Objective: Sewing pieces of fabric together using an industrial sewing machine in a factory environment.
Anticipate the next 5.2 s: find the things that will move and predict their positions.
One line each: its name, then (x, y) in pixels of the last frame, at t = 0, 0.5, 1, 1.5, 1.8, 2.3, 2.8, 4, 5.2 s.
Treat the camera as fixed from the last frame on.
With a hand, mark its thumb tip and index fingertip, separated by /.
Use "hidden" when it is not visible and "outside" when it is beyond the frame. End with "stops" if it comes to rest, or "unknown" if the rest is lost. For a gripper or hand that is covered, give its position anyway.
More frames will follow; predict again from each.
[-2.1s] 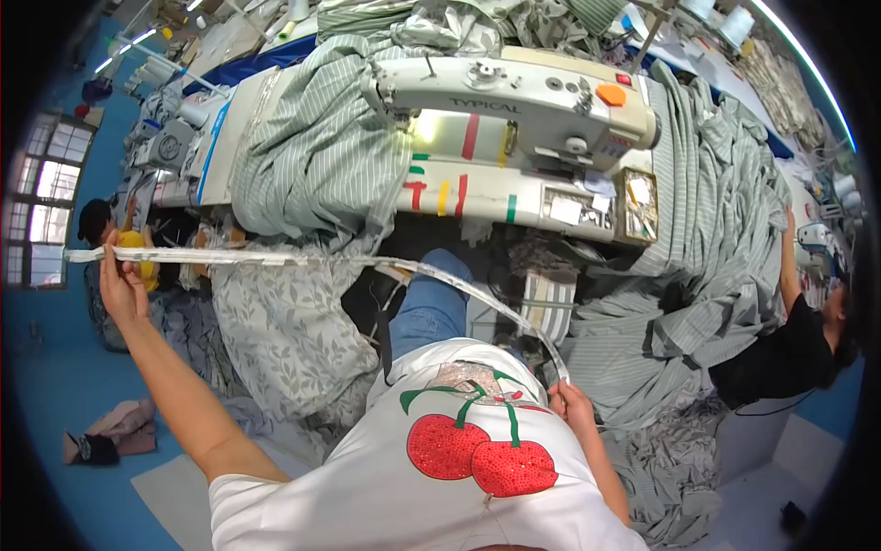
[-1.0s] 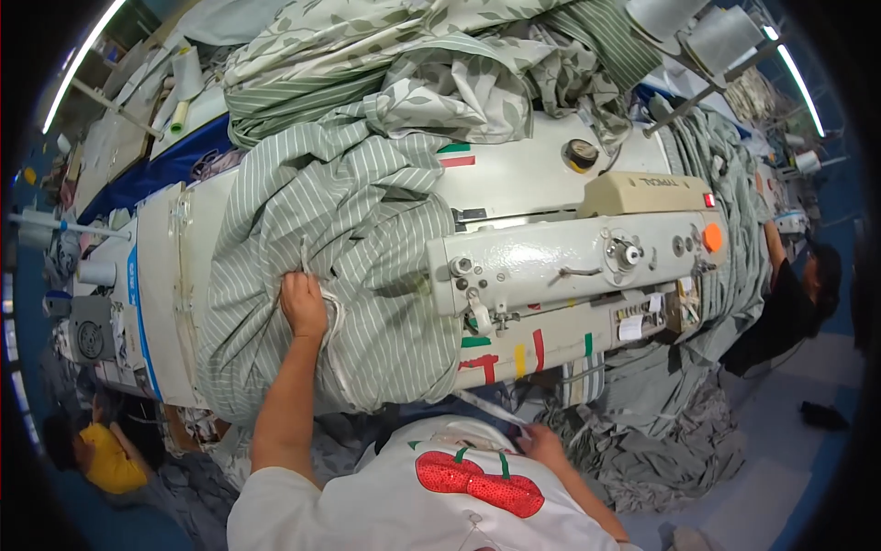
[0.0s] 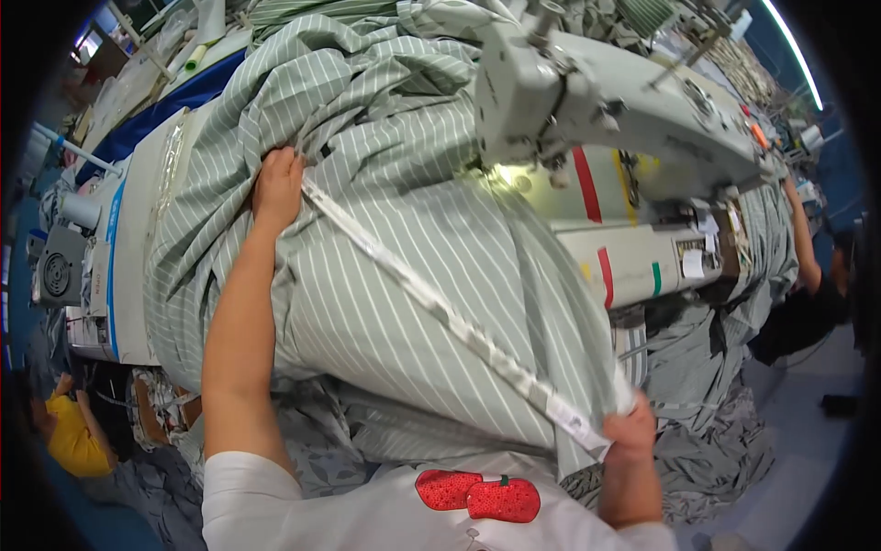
long white zipper tape: (461, 328) (367, 251) (355, 309) (368, 351) (386, 363) (388, 268) (433, 316) stops
green striped fabric: (379, 248) (347, 195) (323, 261) (320, 301) (330, 303) (358, 253) (342, 244) stops
left hand: (297, 157)/(291, 163) (291, 217)/(284, 193) (366, 473)/(374, 487) (378, 459)/(382, 455) (392, 465)/(387, 457) (387, 403)/(379, 396) (366, 419)/(359, 410) (478, 383)/(477, 366) (613, 373)/(618, 363)
right hand: (600, 430)/(579, 377) (512, 405)/(509, 391) (518, 354)/(500, 352) (525, 338)/(510, 329) (520, 358)/(513, 342) (508, 362)/(513, 344) (705, 288)/(708, 285) (716, 345)/(717, 337) (593, 421)/(643, 389)

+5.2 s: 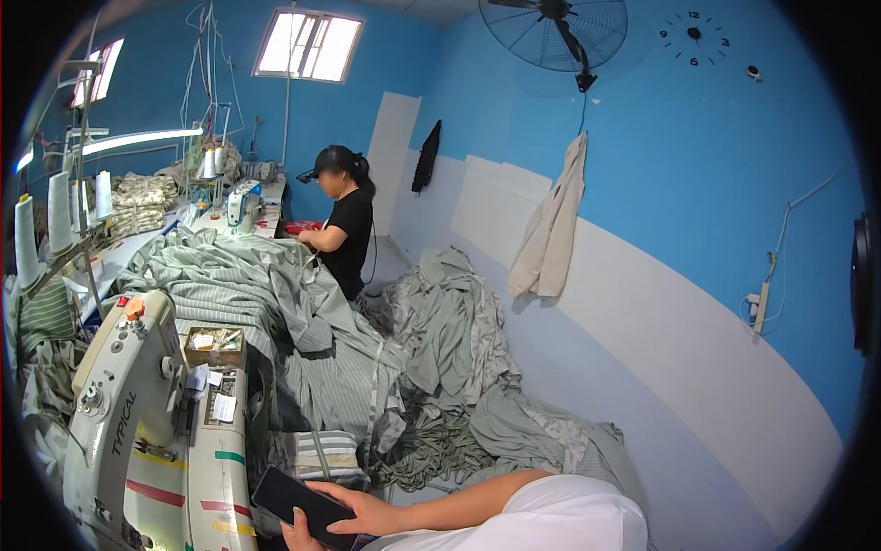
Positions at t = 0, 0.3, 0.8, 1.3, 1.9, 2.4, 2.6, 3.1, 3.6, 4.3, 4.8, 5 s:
black smartphone: (306, 507) (309, 507) (305, 423) (264, 387) hidden hidden hidden hidden hidden hidden hidden hidden
left hand: (296, 509)/(294, 497) (299, 508)/(299, 497) outside outside unknown
right hand: (333, 529)/(306, 484) (334, 525)/(310, 484) (317, 422)/(317, 410) (256, 376)/(261, 383) (304, 527)/(298, 525) outside outside outside outside outside outside outside

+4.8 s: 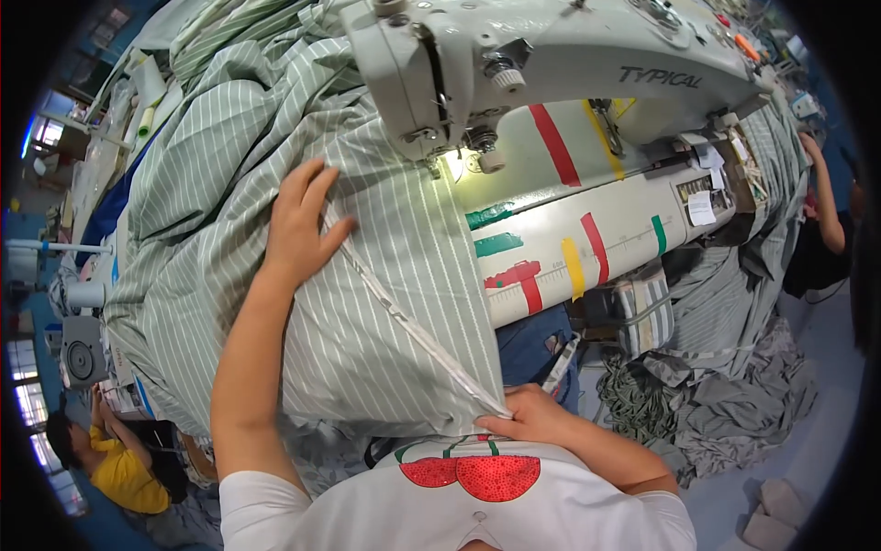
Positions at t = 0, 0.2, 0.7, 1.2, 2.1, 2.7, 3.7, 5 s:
long white zipper tape: (434, 350) (436, 342) (441, 359) (438, 408) stops
green striped fabric: (324, 269) (327, 274) (295, 286) (295, 286) (312, 261) (308, 239) (292, 230) (293, 235)
cream floral fabric: hidden hidden hidden hidden hidden (455, 305) (468, 289) (449, 290)
left hand: (345, 221)/(332, 169) (335, 293)/(316, 248) (390, 334)/(391, 337) (389, 259)/(387, 235) (444, 229)/(465, 208) (427, 228)/(427, 226) (422, 237)/(428, 236) (402, 261)/(402, 251)
right hand: (480, 425)/(483, 418) (482, 434)/(486, 420) (503, 428)/(509, 422) (500, 401)/(505, 394) (487, 432)/(484, 426) (494, 305)/(489, 285) (486, 268)/(469, 256) (497, 289)/(472, 273)

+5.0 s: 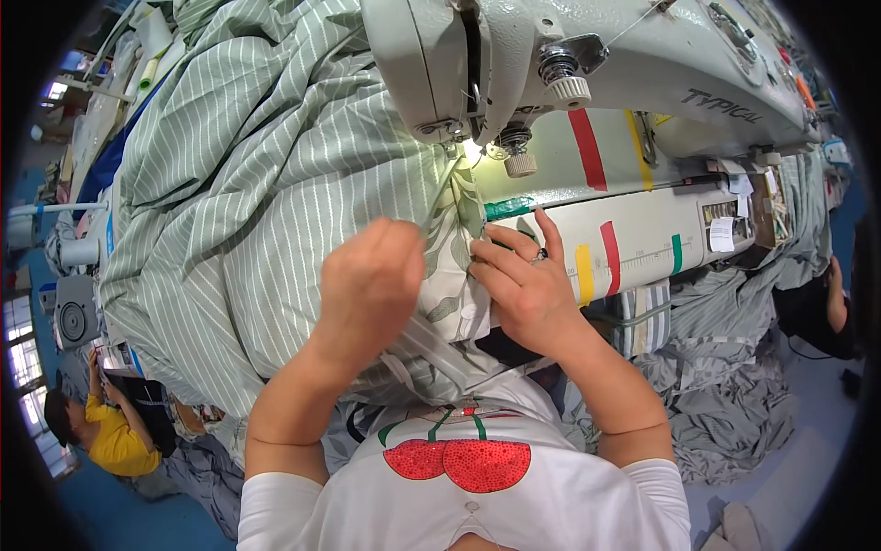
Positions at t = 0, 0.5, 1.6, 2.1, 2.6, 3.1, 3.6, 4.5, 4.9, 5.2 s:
long white zipper tape: (427, 395) (427, 395) (427, 395) (427, 395) (427, 395) (476, 389) hidden hidden hidden hidden
green striped fabric: (289, 220) (300, 218) (305, 201) (305, 205) (313, 244) (322, 270) (317, 253) (272, 222) (259, 205) (263, 200)
cream floral fabric: (452, 269) hidden hidden hidden hidden hidden hidden (455, 371) (434, 325) (433, 343)
left hand: (407, 250)/(407, 240) (453, 248)/(461, 210) (454, 260)/(459, 191) (387, 282)/(386, 227) (289, 183)/(277, 148) (476, 351)/(478, 317) (458, 361)/(443, 351) (319, 328)/(306, 283) (348, 230)/(352, 200) (424, 270)/(425, 235)
right hand: (503, 287)/(479, 268) (503, 294)/(496, 285) (511, 294)/(500, 290) (508, 297)/(497, 293) (503, 323)/(492, 314) (489, 398)/(498, 394) (465, 336)/(466, 344) (500, 376)/(490, 378) (493, 361)/(490, 367) (488, 373)/(484, 371)

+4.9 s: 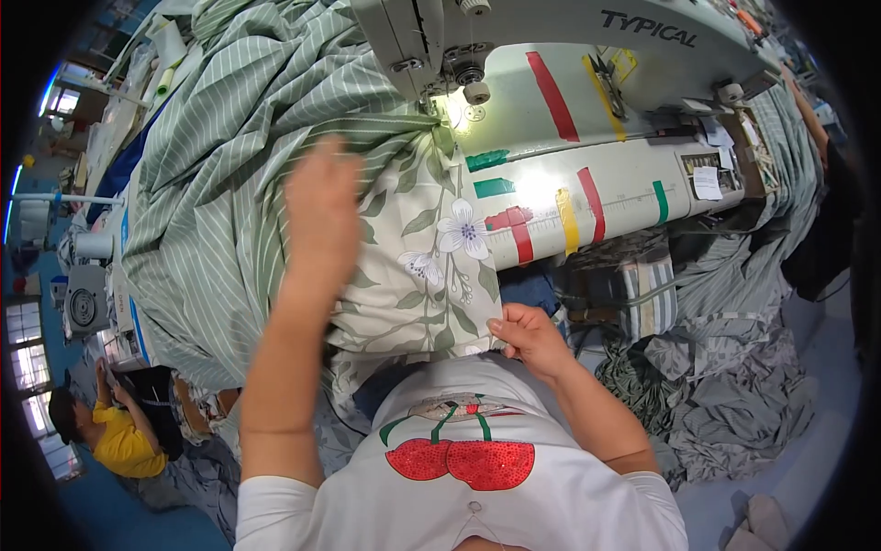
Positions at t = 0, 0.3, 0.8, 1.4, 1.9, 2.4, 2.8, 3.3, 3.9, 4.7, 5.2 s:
long white zipper tape: hidden hidden (515, 313) (464, 267) (455, 249) (466, 259) (467, 258) (479, 253) (477, 239) (477, 269) (465, 259)
cream floral fabric: (420, 262) (419, 276) (365, 217) stops
black scissors: (610, 87) (610, 87) (610, 87) (610, 87) (610, 87) (627, 100) (580, 234) (505, 232) (496, 247) (482, 259) (596, 140)
left hand: (345, 188)/(349, 163) (414, 225)/(414, 191) (482, 330)/(481, 334) (443, 209)/(442, 192) (433, 208)/(437, 201) (415, 214)/(414, 203) (399, 196)/(405, 190) (464, 229)/(470, 217) (469, 250)/(455, 224) (474, 268)/(453, 242) (448, 249)/(455, 237)
right hand: (489, 323)/(486, 330) (485, 338)/(482, 338) (558, 308)/(554, 291) (503, 315)/(502, 304) (551, 252)/(552, 245) (636, 127)/(637, 114) (592, 251)/(577, 215) (520, 251)/(515, 239) (502, 254)/(511, 261) (487, 255)/(485, 284) (584, 143)/(603, 143)

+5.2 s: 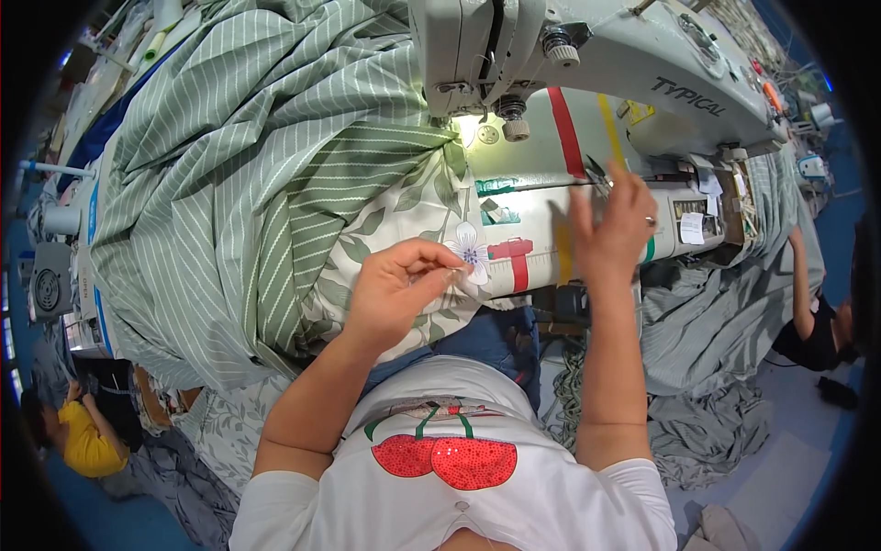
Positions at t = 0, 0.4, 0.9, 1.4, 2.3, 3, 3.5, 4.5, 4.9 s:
long white zipper tape: (469, 289) (470, 275) (510, 207) (484, 228) (472, 243) (472, 248) (466, 244) (463, 231) (461, 232)
black scissors: (602, 179) (648, 166) stops
left hand: (449, 274)/(457, 263) (430, 250)/(435, 235) (450, 190)/(448, 169) (472, 223)/(458, 192) (460, 245)/(453, 219) (463, 243)/(462, 235) (450, 233)/(455, 235) (446, 212)/(450, 218) (453, 217)/(456, 219)
right hand: (592, 182)/(610, 185) (530, 197)/(547, 170) (515, 224)/(513, 228) (497, 223)/(499, 218) (484, 233)/(492, 211) (475, 237)/(493, 221) (483, 236)/(510, 225) (481, 228)/(481, 226) (469, 234)/(481, 205)

